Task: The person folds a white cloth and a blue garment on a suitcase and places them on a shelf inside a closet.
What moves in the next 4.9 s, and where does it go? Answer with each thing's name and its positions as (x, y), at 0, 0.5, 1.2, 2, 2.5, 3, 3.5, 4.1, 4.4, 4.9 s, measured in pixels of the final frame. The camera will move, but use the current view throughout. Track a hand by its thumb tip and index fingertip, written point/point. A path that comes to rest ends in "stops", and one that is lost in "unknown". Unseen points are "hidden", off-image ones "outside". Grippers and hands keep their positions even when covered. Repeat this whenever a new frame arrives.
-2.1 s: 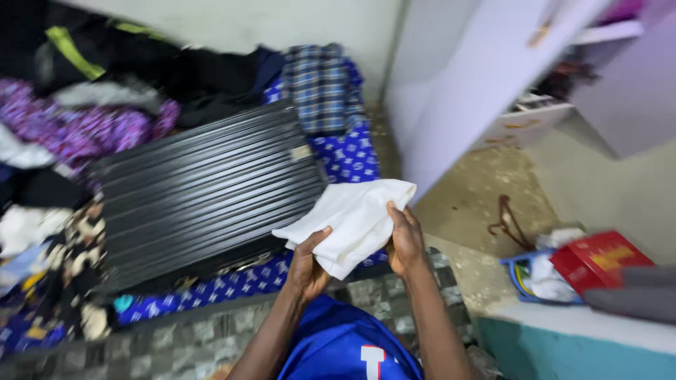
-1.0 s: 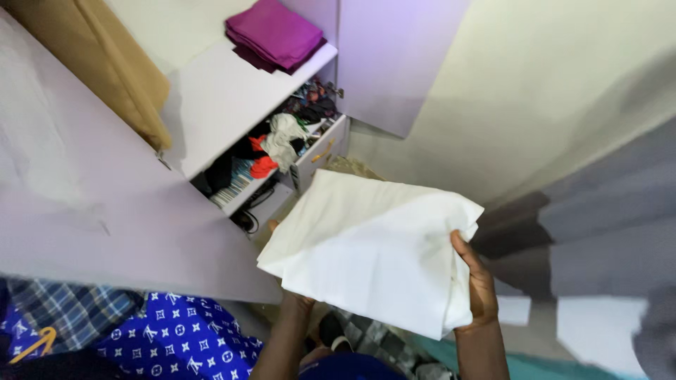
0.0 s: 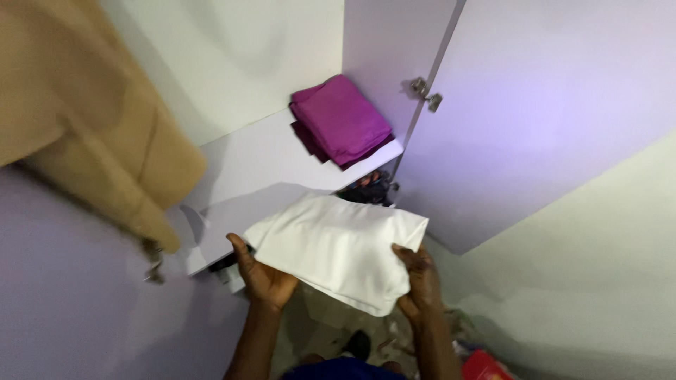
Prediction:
folded white cloth: (340, 249) (341, 178) (346, 118) (339, 112) (329, 108) (327, 93) (321, 114) (326, 101) stops
left hand: (233, 239)/(283, 219) (308, 169)/(318, 164) (322, 126)/(316, 124) (313, 116)/(297, 118) (301, 117)/(291, 115) (329, 105)/(313, 87) (330, 109)/(318, 90) (300, 156)/(290, 147) (224, 173)/(233, 173) outside
right hand: (396, 249)/(395, 230) (390, 201)/(399, 194) (376, 156)/(394, 159) (386, 130)/(398, 129) (384, 122)/(393, 119) (335, 143)/(350, 122) (331, 153)/(349, 138) (334, 158)/(353, 141) (352, 168)/(356, 162) (274, 249)/(264, 251)

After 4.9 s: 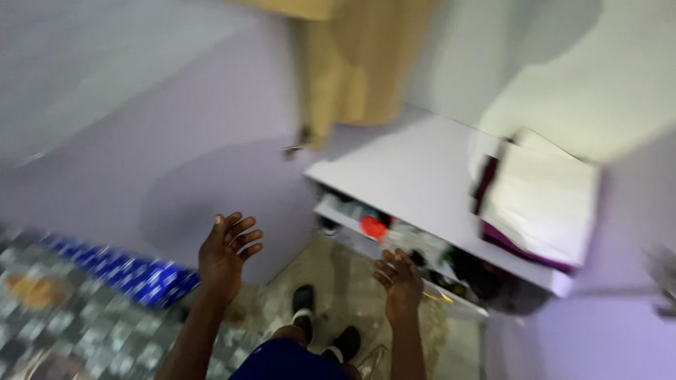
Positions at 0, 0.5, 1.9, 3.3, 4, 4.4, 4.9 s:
left hand: (218, 218)/(241, 216) outside outside outside outside outside outside
right hand: (406, 263)/(398, 252) (180, 295)/(176, 286) outside outside outside outside outside

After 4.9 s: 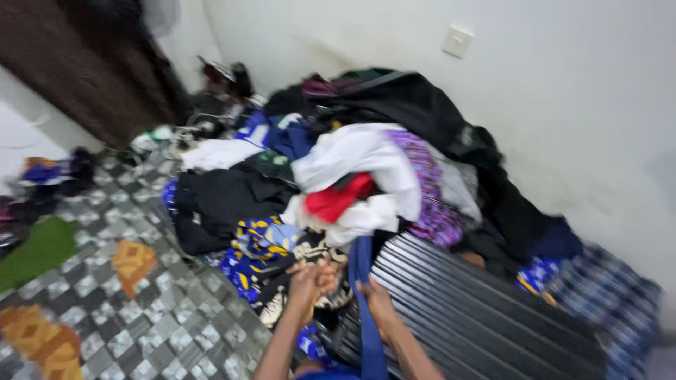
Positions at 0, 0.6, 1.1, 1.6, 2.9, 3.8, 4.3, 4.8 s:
navy blue trousers: (365, 301) (308, 260) (306, 271) (288, 311) (341, 375) outside outside outside
white garment with red patch: (357, 179) (347, 211) (324, 136) (316, 217) stops
left hand: (323, 264)/(330, 267) (325, 179)/(335, 179) (368, 89)/(377, 59) (307, 251)/(307, 255) outside/(306, 343) outside outside outside
right hand: (360, 282)/(356, 276) (314, 352)/(305, 346) (315, 338)/(304, 319) (286, 362)/(276, 360) (322, 370)/(318, 351) outside/(265, 346) outside/(243, 378) outside

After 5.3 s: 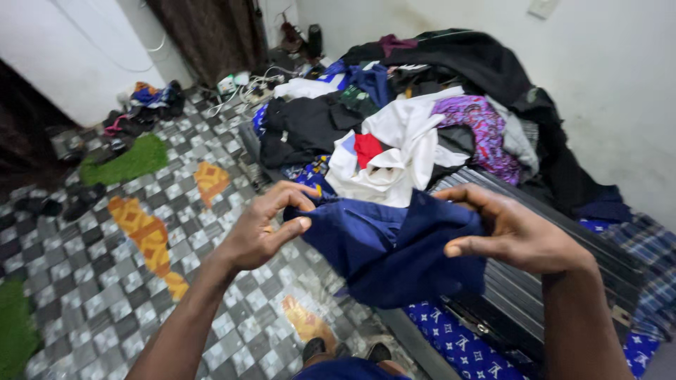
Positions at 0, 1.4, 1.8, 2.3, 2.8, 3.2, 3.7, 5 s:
navy blue trousers: (391, 248) (360, 274) (369, 263) (391, 271) (377, 265) (396, 265) (415, 287) outside
left hand: (307, 223)/(307, 215) (356, 205)/(357, 207) (366, 202)/(370, 204) (386, 235)/(391, 204) (354, 214)/(362, 194) (347, 221)/(363, 204) (352, 236)/(364, 223) outside
right hand: (444, 249)/(431, 203) (404, 271)/(390, 265) (415, 254)/(400, 246) (404, 234)/(396, 226) (401, 300)/(412, 253) (477, 315)/(504, 275) (505, 349)/(519, 338) unknown

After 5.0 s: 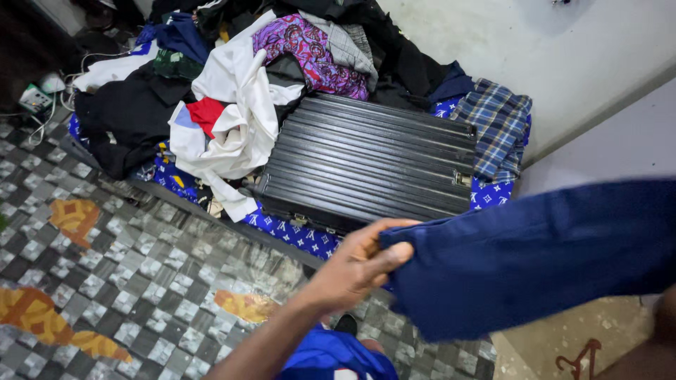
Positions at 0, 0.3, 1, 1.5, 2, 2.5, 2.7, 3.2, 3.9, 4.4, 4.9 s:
navy blue trousers: (533, 259) (480, 140) (368, 158) (369, 158) (377, 153) (381, 149) (383, 151) (392, 142) (398, 145) (406, 144) (388, 149)
left hand: (406, 249)/(418, 231) (350, 159)/(357, 143) (290, 168)/(268, 171) (298, 172)/(293, 178) (325, 177)/(327, 182) (354, 183)/(355, 189) (382, 185)/(380, 195) (426, 197)/(426, 206) (438, 196)/(438, 205) (438, 196)/(438, 204) (441, 204)/(430, 212)

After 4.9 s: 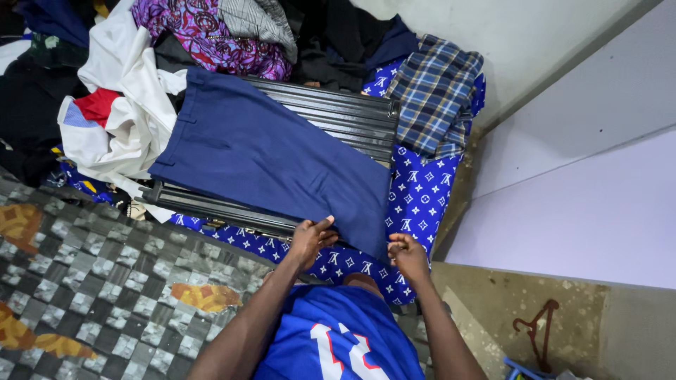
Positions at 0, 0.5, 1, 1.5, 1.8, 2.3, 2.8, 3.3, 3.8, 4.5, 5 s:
navy blue trousers: (272, 156) (279, 156) (283, 157) (281, 152) (286, 146) (301, 158) (276, 152) (266, 154) (267, 165) (264, 168) (250, 167)
left hand: (330, 217)/(326, 222) (340, 220)/(341, 224) (346, 220)/(345, 227) (363, 208)/(365, 217) (377, 205)/(380, 208) (363, 223)/(366, 220) (255, 168)/(264, 168) (201, 140)/(227, 153) (205, 139)/(201, 131) (189, 133)/(190, 127) (233, 178)/(227, 149)
right hand: (391, 247)/(391, 239) (396, 199)/(398, 180) (414, 179)/(415, 176) (396, 235)/(391, 243) (401, 229)/(384, 242) (431, 220)/(429, 213) (364, 181)/(369, 169) (320, 207)/(326, 200) (342, 198)/(355, 197) (345, 182)/(354, 198) (253, 189)/(270, 169)

